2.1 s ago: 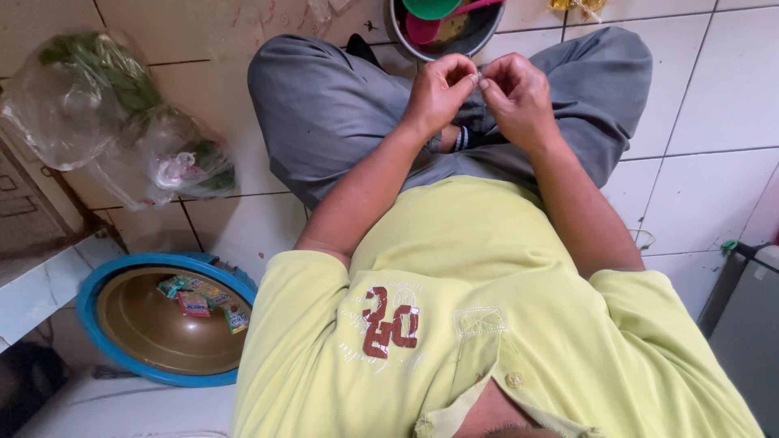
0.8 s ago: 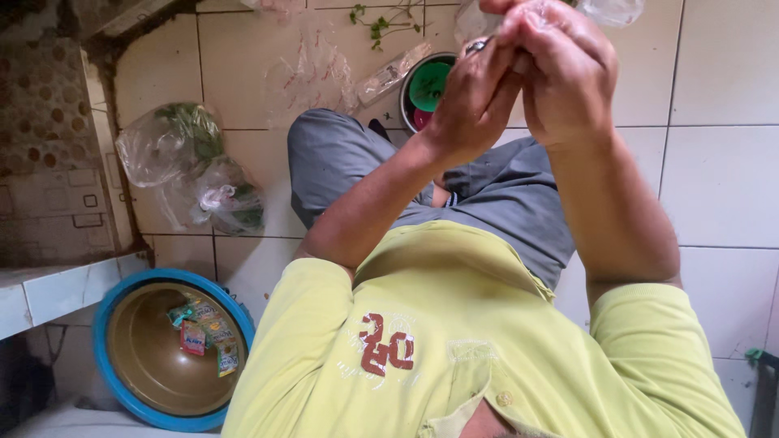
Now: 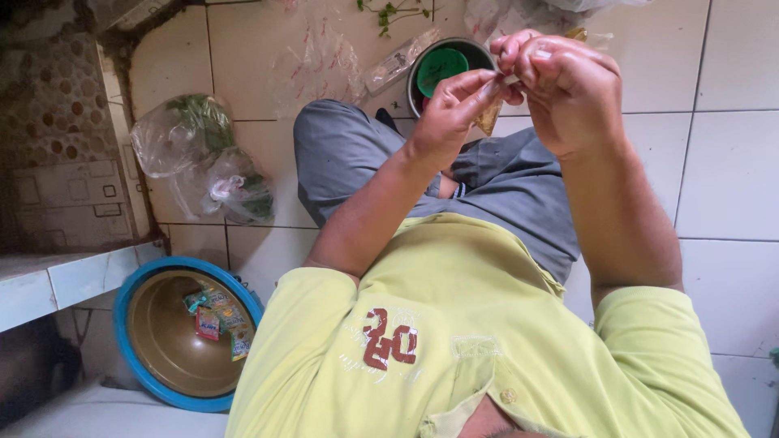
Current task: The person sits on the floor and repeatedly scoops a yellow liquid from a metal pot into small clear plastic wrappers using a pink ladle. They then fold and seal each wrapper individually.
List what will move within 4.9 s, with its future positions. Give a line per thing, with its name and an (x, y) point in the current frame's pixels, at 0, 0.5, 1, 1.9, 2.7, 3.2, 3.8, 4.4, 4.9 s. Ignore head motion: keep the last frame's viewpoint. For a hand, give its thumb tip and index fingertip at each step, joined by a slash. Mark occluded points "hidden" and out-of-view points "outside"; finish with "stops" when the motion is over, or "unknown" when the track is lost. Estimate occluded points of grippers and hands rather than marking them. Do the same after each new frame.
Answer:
small clear plastic pouch of yellow liquid: (489, 114) hidden hidden (479, 140) (488, 135) (499, 133) (499, 126) (490, 122) (477, 129)
left hand: (500, 85)/(517, 90) (500, 106)/(513, 106) (491, 137)/(500, 134) (474, 118)/(489, 122) (482, 119)/(496, 114) (488, 120)/(502, 115) (483, 117)/(497, 114) (487, 103)/(500, 100) (479, 111)/(490, 116)
right hand: (545, 64)/(538, 86) (520, 83)/(512, 103) (517, 101)/(511, 121) (489, 144)/(485, 139) (483, 153)/(504, 132) (508, 140)/(502, 129) (504, 144)/(502, 110) (493, 131)/(493, 113) (502, 128)/(518, 104)

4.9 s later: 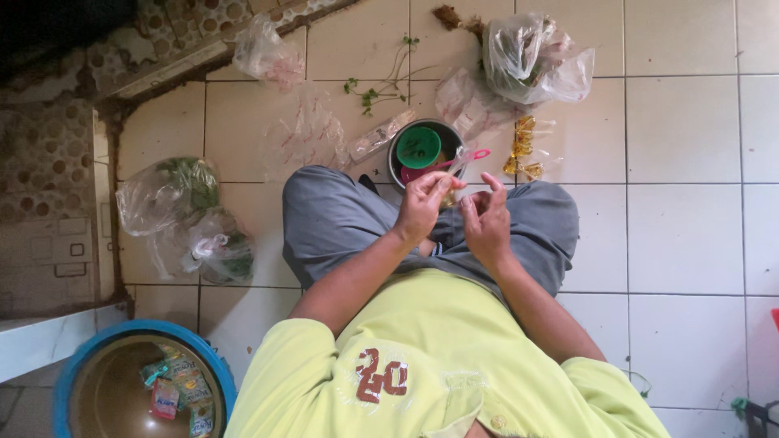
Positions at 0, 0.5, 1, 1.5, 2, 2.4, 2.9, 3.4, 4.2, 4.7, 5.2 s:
small clear plastic pouch of yellow liquid: (448, 197) (445, 203) (443, 209) (440, 208) (427, 183) (436, 221) (438, 214) (431, 196) (438, 191) (437, 190) (432, 193)
left hand: (449, 181)/(459, 187) (445, 226)/(446, 234) (434, 216)/(434, 211) (432, 216)/(433, 208) (424, 202)/(431, 206) (420, 215)/(422, 211) (431, 216)/(432, 209) (435, 201)/(433, 204) (435, 198)/(442, 201) (435, 202)/(445, 199) (432, 205)/(446, 199)
right hand: (469, 197)/(482, 177) (455, 225)/(449, 213) (455, 205)/(458, 202) (450, 207)/(453, 208) (424, 226)/(422, 227) (436, 200)/(438, 197) (437, 202)/(442, 200) (437, 200)/(438, 202) (443, 206)/(443, 203) stops

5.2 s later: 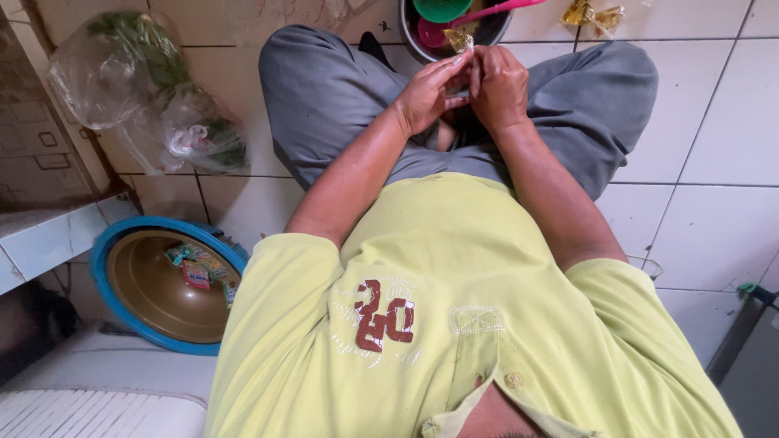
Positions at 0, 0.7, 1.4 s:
small clear plastic pouch of yellow liquid: (460, 39) (469, 66) (466, 62)
left hand: (459, 57)/(478, 48) (464, 63)/(466, 56) (463, 61)/(461, 52)

